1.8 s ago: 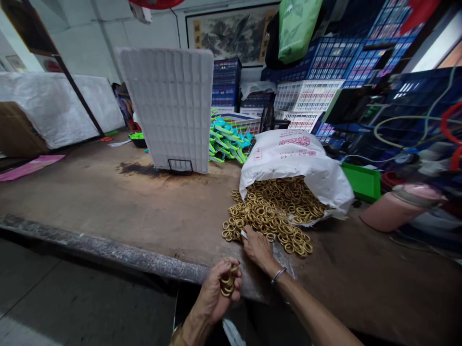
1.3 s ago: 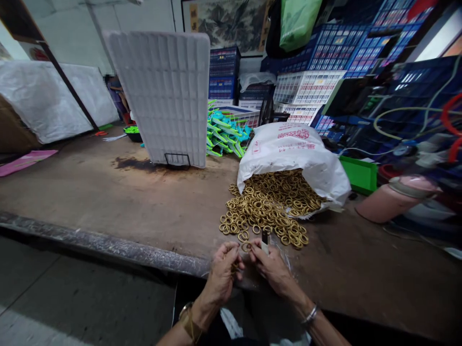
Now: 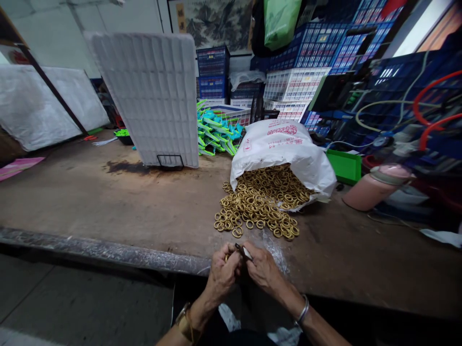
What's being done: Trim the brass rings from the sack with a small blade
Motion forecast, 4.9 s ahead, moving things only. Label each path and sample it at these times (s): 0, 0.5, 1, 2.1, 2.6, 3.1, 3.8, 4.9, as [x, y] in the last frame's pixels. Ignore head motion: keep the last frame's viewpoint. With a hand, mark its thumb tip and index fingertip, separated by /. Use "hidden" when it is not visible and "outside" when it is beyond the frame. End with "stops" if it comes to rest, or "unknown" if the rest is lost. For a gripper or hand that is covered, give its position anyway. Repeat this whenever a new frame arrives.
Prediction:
small blade with white handle: [244, 252] [243, 250] [240, 228] [255, 233] [259, 237] [258, 243] [256, 244] [248, 241]
bunch of brass rings: hidden hidden [224, 274] [225, 255] [229, 258] [233, 258] [239, 271] [238, 294]
brass ring: [238, 233] [238, 233] [235, 232] [242, 240] [251, 248] [253, 257] [250, 256] [256, 281]
left hand: [242, 250]/[239, 258] [243, 255]/[241, 265] [228, 254]/[231, 260] [229, 242]/[228, 242] [242, 252]/[244, 249] [248, 257]/[250, 259] [247, 255]/[245, 263] [250, 278]/[249, 285]
right hand: [250, 261]/[243, 259] [251, 259]/[244, 256] [240, 231]/[240, 229] [245, 237]/[247, 244] [248, 239]/[252, 248] [250, 247]/[250, 253] [248, 246]/[248, 258] [256, 251]/[250, 245]

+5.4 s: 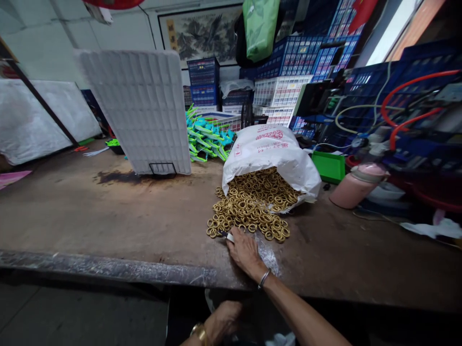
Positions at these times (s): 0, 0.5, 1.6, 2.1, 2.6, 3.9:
small blade with white handle: [229, 236] [243, 242] [250, 255] [243, 265] [244, 239] [245, 249]
brass ring: [231, 242] [233, 246] [241, 267] [238, 264] [244, 269] hidden
right hand: [231, 241]/[231, 237] [240, 245]/[239, 247] [242, 259]/[245, 268] [252, 276]/[244, 274] [251, 246]/[247, 242] [236, 255]/[240, 266]

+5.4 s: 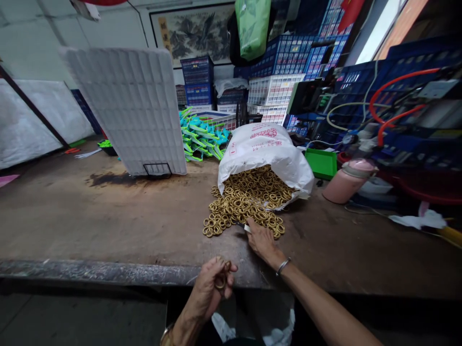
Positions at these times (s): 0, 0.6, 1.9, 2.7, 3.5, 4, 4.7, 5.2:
small blade with white handle: [245, 227] [246, 250] [235, 261] [275, 244] [248, 251] [244, 260] [239, 253] [238, 254]
brass ring: hidden [237, 249] [227, 260] hidden hidden hidden hidden hidden
brass ring: hidden [271, 245] [271, 245] [271, 250] [244, 256] [229, 265] [225, 261] [226, 265]
left hand: [225, 258]/[228, 265] [225, 254]/[225, 255] [224, 256]/[226, 266] [227, 259]/[229, 269] [225, 259]/[223, 268] [230, 261]/[228, 272] stops
right hand: [250, 231]/[247, 226] [240, 248]/[242, 252] [243, 272]/[232, 268] [277, 248]/[278, 242] [252, 257]/[247, 257] [236, 263]/[236, 268] [229, 258]/[233, 263] [230, 256]/[232, 266]

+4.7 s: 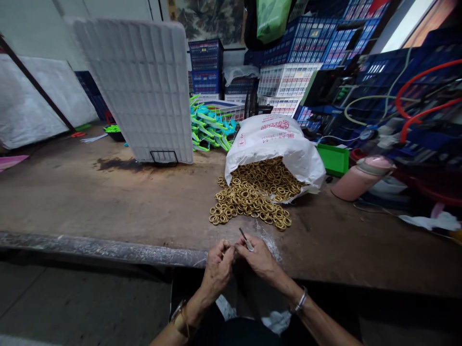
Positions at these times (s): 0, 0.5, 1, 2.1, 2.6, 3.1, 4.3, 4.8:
small blade with white handle: [246, 240] [245, 241] [246, 239] [253, 210] [260, 222] [261, 226] [247, 240] [254, 230]
bunch of brass rings: hidden hidden hidden [224, 270] [225, 255] hidden hidden hidden
brass ring: hidden hidden hidden hidden [248, 223] [243, 233] [242, 237] [259, 264]
left hand: [236, 247]/[235, 254] [235, 249]/[233, 256] [233, 247]/[236, 256] [232, 247]/[234, 253] [231, 236]/[229, 241] [240, 231]/[240, 232] [241, 232]/[240, 243] [254, 262]/[253, 272]
right hand: [237, 244]/[240, 250] [237, 243]/[239, 252] [239, 240]/[240, 252] [254, 211]/[253, 208] [253, 220]/[252, 225] [246, 230]/[246, 235] [251, 245]/[245, 248] [261, 238]/[255, 236]

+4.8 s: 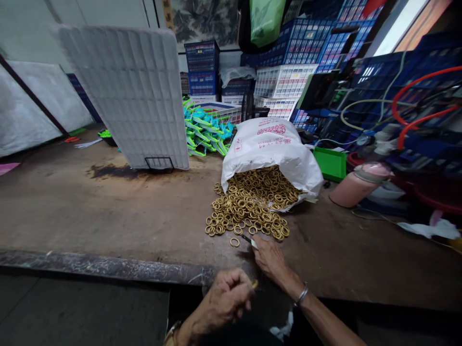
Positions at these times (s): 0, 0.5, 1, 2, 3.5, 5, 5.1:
small blade with white handle: [250, 241] [235, 236] [243, 246] [245, 252] [243, 229] [241, 250] [244, 252]
brass ring: [235, 241] [235, 241] [236, 250] [235, 259] hidden hidden hidden
brass ring: hidden hidden hidden hidden [239, 235] [230, 263] [232, 262]
right hand: [257, 250]/[251, 248] [238, 241]/[237, 238] [243, 249]/[241, 249] [238, 252]/[238, 262] [242, 233]/[242, 229] [232, 254]/[232, 263] [236, 254]/[235, 263]

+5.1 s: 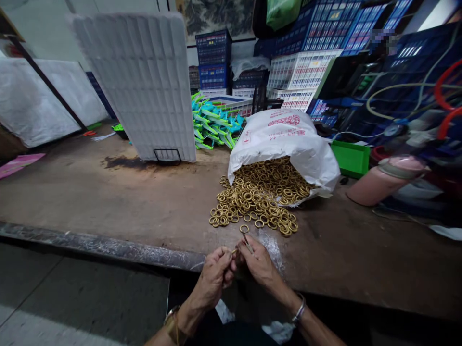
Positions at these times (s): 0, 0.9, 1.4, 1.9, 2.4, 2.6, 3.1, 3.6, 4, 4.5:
small blade with white handle: [248, 243] [247, 228] [247, 233] [244, 242] [241, 250] [238, 251] [257, 223] [245, 238] [240, 243] [243, 248]
bunch of brass rings: hidden [228, 271] [223, 263] hidden hidden hidden [221, 274] [220, 266] hidden hidden
brass ring: [244, 229] [244, 229] [242, 235] [235, 248] [232, 249] [231, 251] hidden hidden hidden hidden
brass ring: hidden hidden hidden hidden hidden hidden hidden [238, 237] [230, 248] [230, 248]
left hand: [231, 250]/[233, 260] [234, 252]/[238, 262] [227, 241]/[229, 248] [236, 247]/[232, 259] [231, 247]/[230, 256] [231, 249]/[230, 259] [226, 252]/[232, 262] [226, 247]/[226, 248] [231, 248]/[231, 255] [226, 247]/[228, 255]
right hand: [239, 244]/[239, 253] [251, 232]/[249, 227] [247, 235]/[245, 234] [237, 243]/[239, 251] [241, 254]/[237, 258] [244, 261]/[236, 258] [261, 228]/[260, 223] [244, 239]/[241, 244] [230, 244]/[232, 257] [237, 248]/[235, 257]

